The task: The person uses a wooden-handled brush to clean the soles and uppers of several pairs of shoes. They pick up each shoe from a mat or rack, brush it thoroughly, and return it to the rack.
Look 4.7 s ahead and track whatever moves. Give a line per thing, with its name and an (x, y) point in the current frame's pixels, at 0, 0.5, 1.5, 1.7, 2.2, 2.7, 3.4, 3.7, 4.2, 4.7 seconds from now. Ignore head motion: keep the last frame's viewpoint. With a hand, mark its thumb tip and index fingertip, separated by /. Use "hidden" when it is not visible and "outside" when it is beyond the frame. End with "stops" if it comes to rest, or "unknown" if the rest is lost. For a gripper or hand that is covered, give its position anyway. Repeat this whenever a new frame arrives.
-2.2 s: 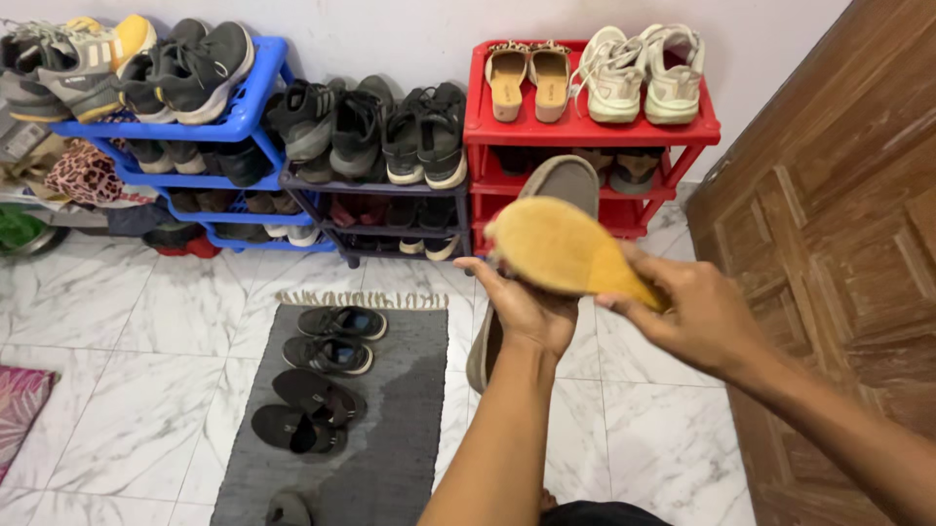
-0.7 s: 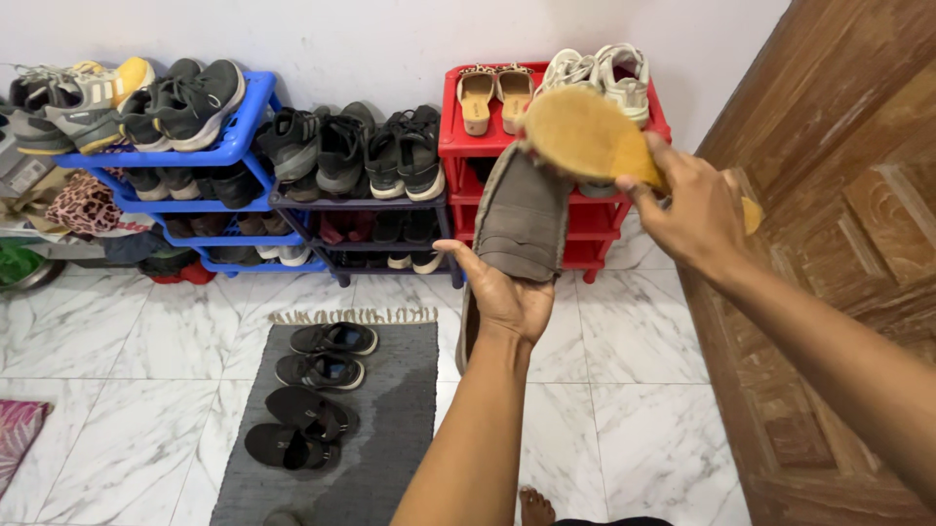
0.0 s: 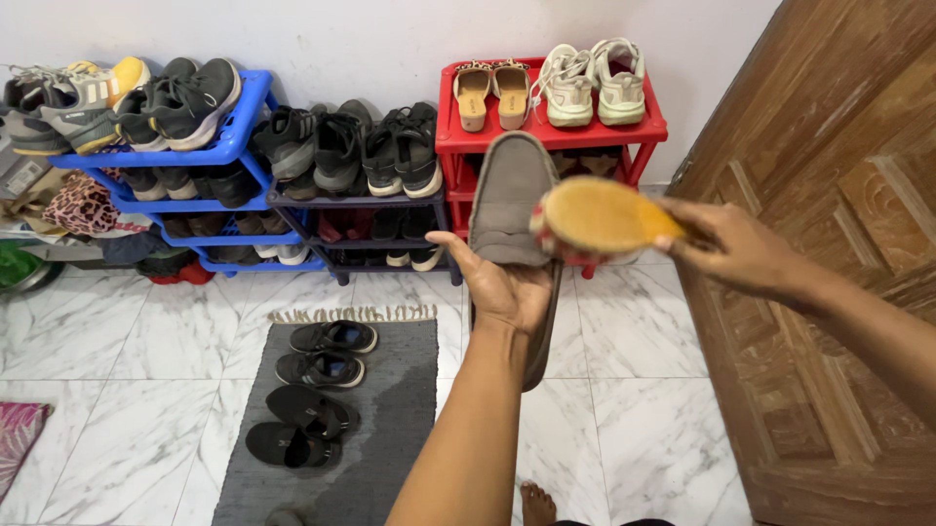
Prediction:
wooden-handled shoe brush: (632, 222) (637, 189) (641, 152) (630, 107) (608, 217) (616, 250) (584, 196) (597, 216) (612, 208) (611, 226)
gray-brown loafer: (515, 248) (566, 262) (553, 268) (556, 273) (529, 275) (546, 259) (550, 255) (536, 268) (525, 263) (559, 241)
left hand: (422, 232)/(515, 183) (452, 225)/(553, 194) (542, 225)/(569, 227) (544, 228)/(569, 230) (500, 212)/(513, 202) (494, 203)/(522, 195) (491, 196)/(530, 208) (453, 206)/(531, 202) (448, 211)/(493, 225) (513, 195)/(554, 228)
right hand: (657, 246)/(656, 211) (624, 214)/(596, 212) (657, 133)/(626, 198) (610, 137)/(659, 150) (600, 260)/(647, 224) (613, 256)/(611, 294) (598, 197)/(615, 251) (582, 249)/(631, 221) (625, 239)/(622, 261) (589, 192)/(580, 240)

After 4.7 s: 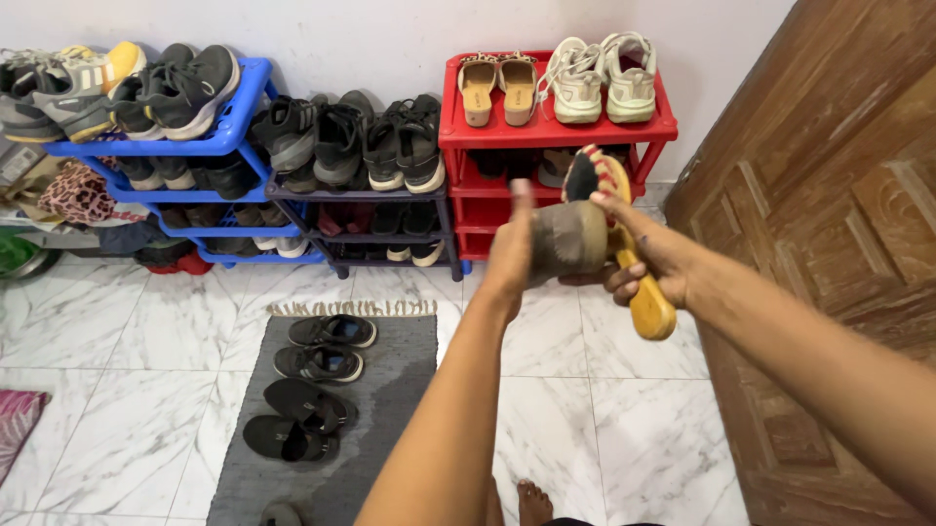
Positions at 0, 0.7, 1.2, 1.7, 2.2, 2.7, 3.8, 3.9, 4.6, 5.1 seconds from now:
wooden-handled shoe brush: (617, 226) (609, 199) (632, 181) (620, 193) (600, 176) (624, 304) (592, 200) (583, 190) (644, 311) (673, 194)
gray-brown loafer: (563, 241) (530, 264) (556, 279) (576, 292) (549, 304) (520, 280) (544, 263) (541, 262) (487, 246) (529, 251)
left hand: (517, 192)/(558, 227) (457, 179)/(537, 184) (454, 172)/(550, 186) (533, 184)/(557, 203) (493, 184)/(520, 203) (455, 182)/(484, 204) (514, 190)/(515, 231) (510, 189)/(511, 229) (451, 187)/(456, 219) (471, 212)/(480, 221)
right hand: (596, 192)/(585, 241) (602, 240)/(652, 211) (602, 209)/(605, 220) (599, 185)/(590, 224) (582, 212)/(640, 197) (636, 341)/(654, 300) (616, 193)/(609, 252) (597, 205)/(627, 241) (664, 354)/(700, 298) (640, 286)/(631, 234)

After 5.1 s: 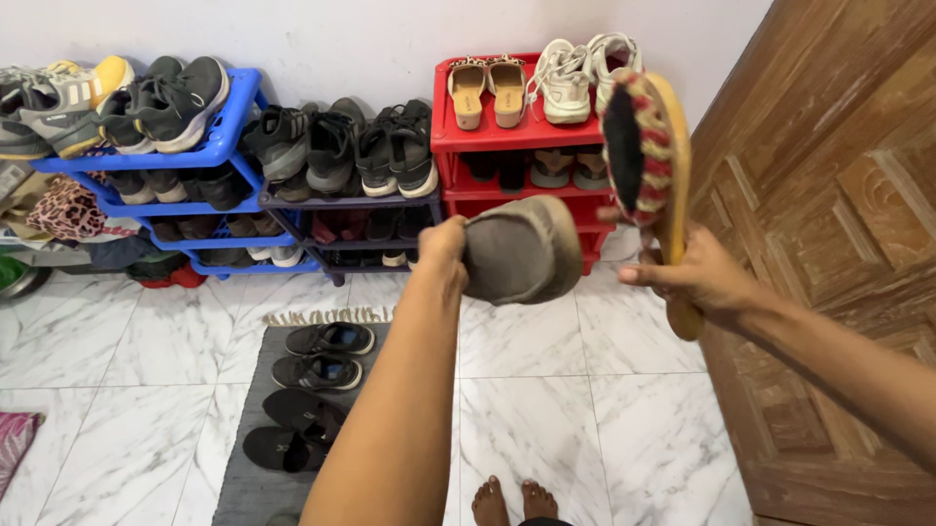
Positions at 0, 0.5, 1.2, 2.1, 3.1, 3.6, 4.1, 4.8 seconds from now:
wooden-handled shoe brush: (658, 190) (610, 154) (603, 147) (600, 174) (635, 228) (611, 274) (618, 287) (667, 337)
gray-brown loafer: (521, 251) (548, 249) (551, 251) (528, 258) (522, 236) (522, 221) (505, 203) (486, 199)
left hand: (462, 214)/(471, 222) (506, 222)/(551, 246) (511, 217)/(534, 236) (502, 233)/(527, 227) (497, 205)/(517, 188) (492, 164)/(517, 141) (476, 153)/(502, 131) (439, 166)/(469, 140)
right hand: (629, 282)/(619, 231) (588, 255)/(584, 215) (555, 192)/(601, 207) (593, 213)/(626, 211) (621, 256)/(661, 269) (610, 315)/(648, 315) (622, 338)/(647, 344) (669, 374)/(696, 390)

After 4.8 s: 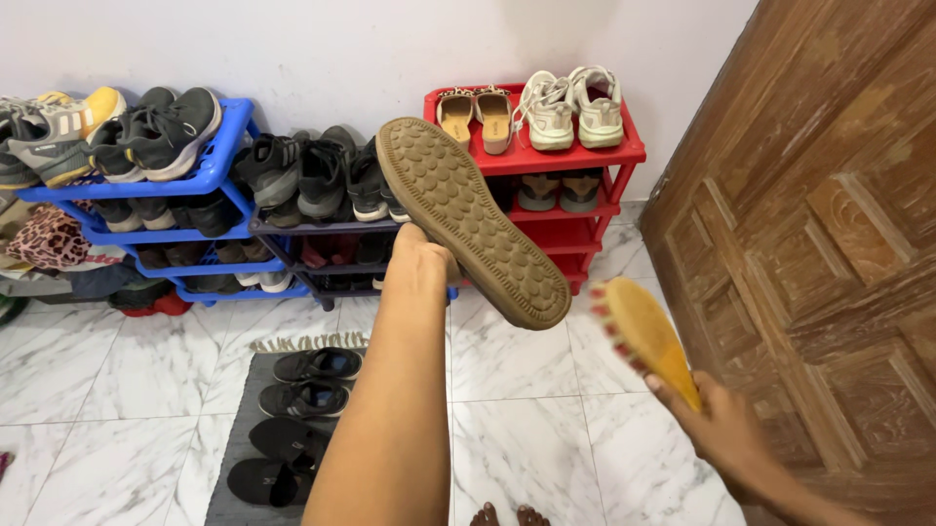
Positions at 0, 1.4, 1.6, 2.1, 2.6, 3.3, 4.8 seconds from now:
wooden-handled shoe brush: (652, 351) (595, 347) (613, 345) (607, 355) (632, 367) (657, 327) (631, 241)
gray-brown loafer: (472, 224) (509, 272) (530, 276) (527, 305) (555, 320) (589, 282) (596, 239)
left hand: (425, 194)/(454, 168) (545, 239)/(497, 252) (562, 269)/(539, 263) (563, 341)/(519, 345) (572, 351)/(573, 359) (600, 299)/(597, 310) (586, 252)/(588, 247)
right hand: (656, 387)/(684, 401) (563, 330)/(562, 343) (580, 329)/(586, 341) (576, 342)/(585, 357) (597, 349)/(603, 377) (627, 322)/(630, 331) (617, 243)/(610, 245)

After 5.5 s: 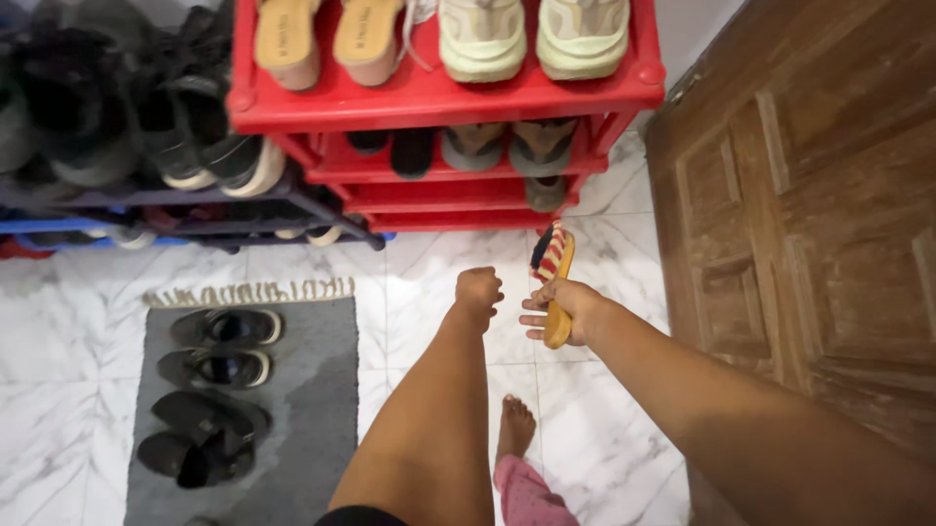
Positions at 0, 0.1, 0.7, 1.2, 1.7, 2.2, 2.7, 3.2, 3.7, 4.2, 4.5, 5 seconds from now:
wooden-handled shoe brush: (557, 281) (552, 294) (520, 387) (478, 460) (447, 456) (380, 492) outside outside outside (296, 524) outside outside
left hand: (496, 274)/(496, 269) (483, 291)/(484, 287) (359, 431)/(367, 423) outside outside outside outside outside outside outside outside outside
right hand: (539, 296)/(533, 295) (537, 313)/(527, 310) (501, 415)/(497, 401) (466, 496)/(462, 472) (445, 486)/(443, 476) (390, 522)/(391, 508) outside outside outside outside outside outside

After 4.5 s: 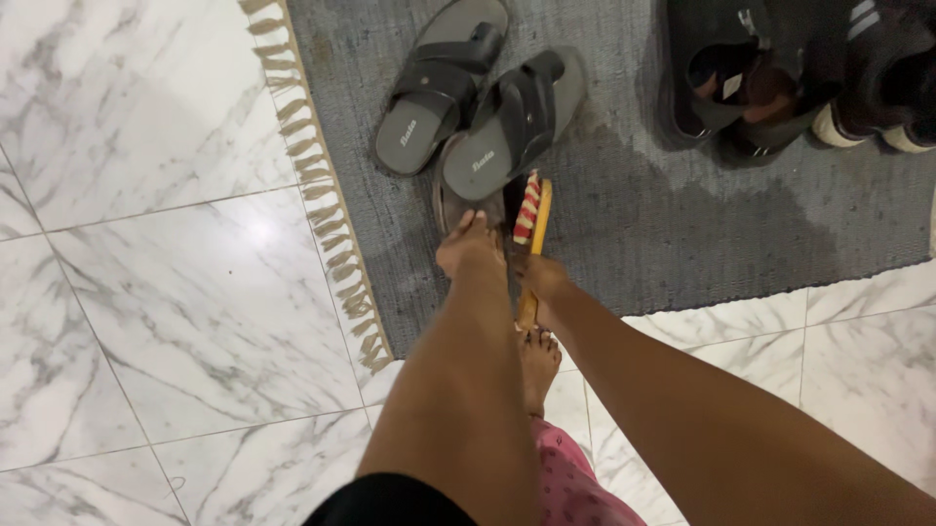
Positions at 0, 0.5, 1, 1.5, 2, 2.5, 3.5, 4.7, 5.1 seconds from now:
wooden-handled shoe brush: (534, 241) (548, 265) (594, 270) (675, 314) (777, 417) outside outside hidden hidden
gray-brown loafer: (468, 222) (473, 313) (529, 364) (575, 414) outside outside hidden hidden hidden
left hand: (482, 218)/(478, 215) (475, 298)/(489, 320) (521, 353)/(524, 342) (554, 412)/(537, 385) (617, 463)/(575, 447) outside unknown
right hand: (515, 261)/(513, 268) (525, 286)/(528, 296) (557, 283)/(563, 287) (634, 320)/(622, 319) (739, 413)/(710, 404) outside outside unknown

